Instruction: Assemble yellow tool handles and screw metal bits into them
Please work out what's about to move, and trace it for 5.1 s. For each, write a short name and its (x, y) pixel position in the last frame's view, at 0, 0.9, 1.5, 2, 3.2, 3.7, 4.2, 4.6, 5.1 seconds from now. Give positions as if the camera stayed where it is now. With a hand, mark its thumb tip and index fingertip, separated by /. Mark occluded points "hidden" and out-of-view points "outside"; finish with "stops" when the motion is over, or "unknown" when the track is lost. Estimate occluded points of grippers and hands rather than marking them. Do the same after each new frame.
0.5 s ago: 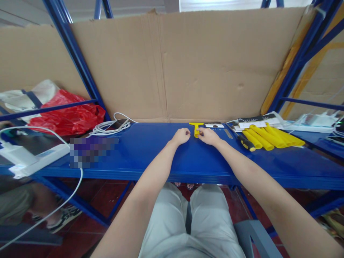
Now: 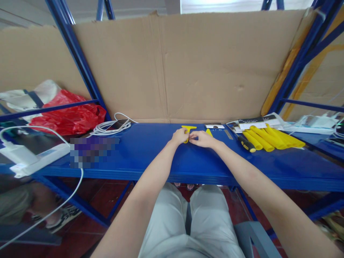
yellow T-shaped scraper handle: (188, 133) (182, 135) (179, 137) (179, 138) (179, 138) (180, 138) (182, 137) stops
metal scraper blade: (228, 134) (228, 134) hidden hidden hidden (208, 126) (195, 132) (196, 130) (198, 130)
right hand: (191, 140)/(186, 140) (201, 136)/(194, 133) (221, 131)/(219, 129) (224, 135)/(225, 132) (222, 136)/(223, 134) (208, 130)/(210, 133) (198, 135)/(200, 136) stops

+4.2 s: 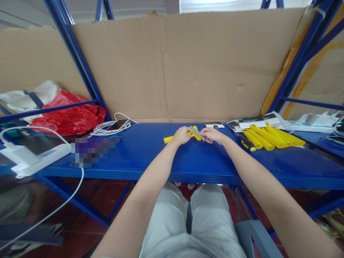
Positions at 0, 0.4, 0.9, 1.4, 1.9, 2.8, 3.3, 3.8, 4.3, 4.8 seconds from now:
right hand: (198, 134)/(200, 136) (200, 134)/(200, 135) (200, 134)/(199, 134) (199, 133)/(199, 134) (199, 132)/(200, 135) (207, 135)/(207, 133) (208, 135)/(207, 135) (209, 135)/(207, 135) (199, 133)/(200, 137) (221, 130)/(222, 131)

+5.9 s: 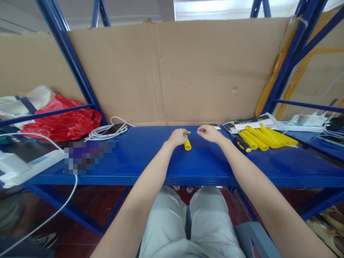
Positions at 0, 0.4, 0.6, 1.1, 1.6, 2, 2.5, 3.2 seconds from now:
yellow T-shaped scraper handle: (187, 142) (189, 137) (193, 134) (196, 131) stops
black and white packaging card: hidden hidden hidden hidden hidden hidden (242, 116) (193, 121)
left hand: (185, 136)/(188, 133) (187, 138)/(191, 135) (187, 138)/(190, 133) (186, 137)/(190, 133) (186, 137)/(190, 133) (187, 137)/(191, 132) (187, 135)/(190, 130) (191, 127)/(194, 126)
right hand: (198, 132)/(196, 132) (187, 145)/(184, 140) (192, 138)/(189, 136) (199, 138)/(195, 130) (202, 137)/(199, 135) (233, 122)/(235, 119) (246, 124)/(250, 119) (194, 129)/(197, 117)

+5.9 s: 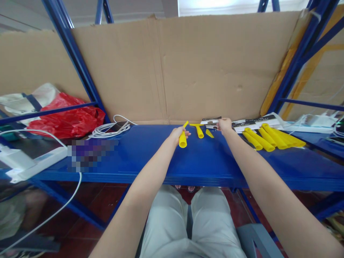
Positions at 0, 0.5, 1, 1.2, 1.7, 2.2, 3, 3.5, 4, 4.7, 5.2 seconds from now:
yellow scraper with assembled head: (183, 136) (184, 137) (183, 140) (183, 140) (183, 140) (183, 138) (174, 135) (174, 136) (172, 139) stops
black and yellow screwdriver: (243, 142) (243, 142) (243, 142) (243, 142) (236, 134) (231, 130) (209, 145) (210, 134) (215, 122) (219, 121) (219, 122)
left hand: (186, 130)/(186, 127) (187, 131)/(187, 127) (188, 131)/(189, 130) (187, 131)/(190, 131) (187, 131)/(190, 131) (185, 129)/(187, 128) (170, 126)/(172, 125) (171, 126)/(173, 125) (177, 132)/(177, 129) (179, 128)/(177, 129) (178, 130)/(178, 131)
right hand: (215, 119)/(216, 118) (217, 125)/(221, 122) (229, 111)/(228, 109) (232, 130)/(233, 128) (235, 136)/(235, 132) (226, 125)/(226, 122) (200, 143)/(196, 140) (211, 139)/(208, 136) (216, 125)/(213, 122) (223, 122)/(219, 120) (224, 122)/(220, 121)

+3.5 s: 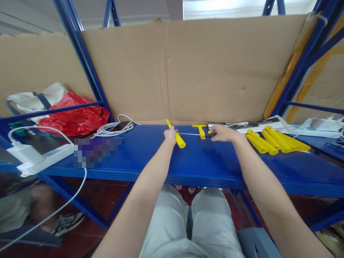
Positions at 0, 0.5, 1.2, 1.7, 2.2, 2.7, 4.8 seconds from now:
black and yellow screwdriver: (213, 135) (218, 123) (221, 122) (221, 123) (221, 124) (222, 125) (221, 128)
left hand: (173, 126)/(175, 125) (179, 132)/(180, 129) (181, 128)/(179, 129) (180, 130)/(181, 131) (182, 133)/(182, 132) (181, 135)/(181, 134) (182, 137)/(182, 134)
right hand: (213, 140)/(210, 137) (219, 126)/(216, 123) (225, 123)/(222, 121) (226, 124)/(222, 122) (226, 126)/(222, 122) (227, 127)/(224, 123) (222, 130)/(223, 128)

